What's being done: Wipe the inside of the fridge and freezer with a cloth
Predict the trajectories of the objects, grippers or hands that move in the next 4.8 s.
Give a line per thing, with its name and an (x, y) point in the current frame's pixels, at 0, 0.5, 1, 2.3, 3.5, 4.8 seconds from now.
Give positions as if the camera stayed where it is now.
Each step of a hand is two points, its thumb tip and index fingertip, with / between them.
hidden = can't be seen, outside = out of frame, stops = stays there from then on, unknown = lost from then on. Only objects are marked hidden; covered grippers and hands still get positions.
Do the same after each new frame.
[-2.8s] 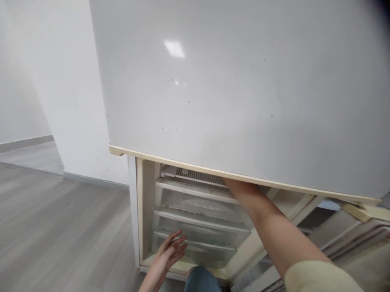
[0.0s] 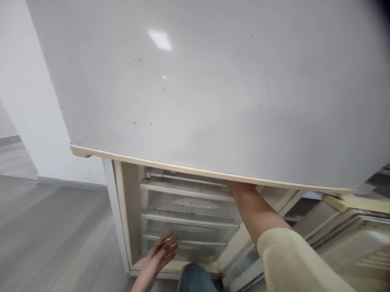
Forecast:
translucent plastic freezer drawer: (190, 204) (190, 204) (190, 204) (190, 204) (200, 240) hidden
left hand: (167, 244)/(171, 233) (167, 244)/(171, 233) (168, 246)/(172, 236) (181, 233)/(184, 223) (184, 236)/(188, 241) unknown

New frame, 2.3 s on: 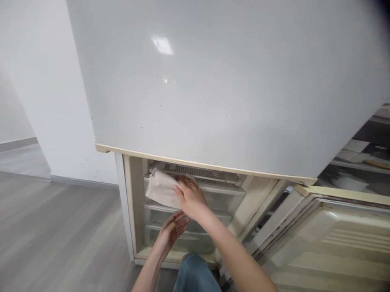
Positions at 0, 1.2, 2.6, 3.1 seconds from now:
translucent plastic freezer drawer: (204, 196) (193, 223) hidden hidden
left hand: (178, 220)/(181, 212) (179, 216)/(183, 222) unknown

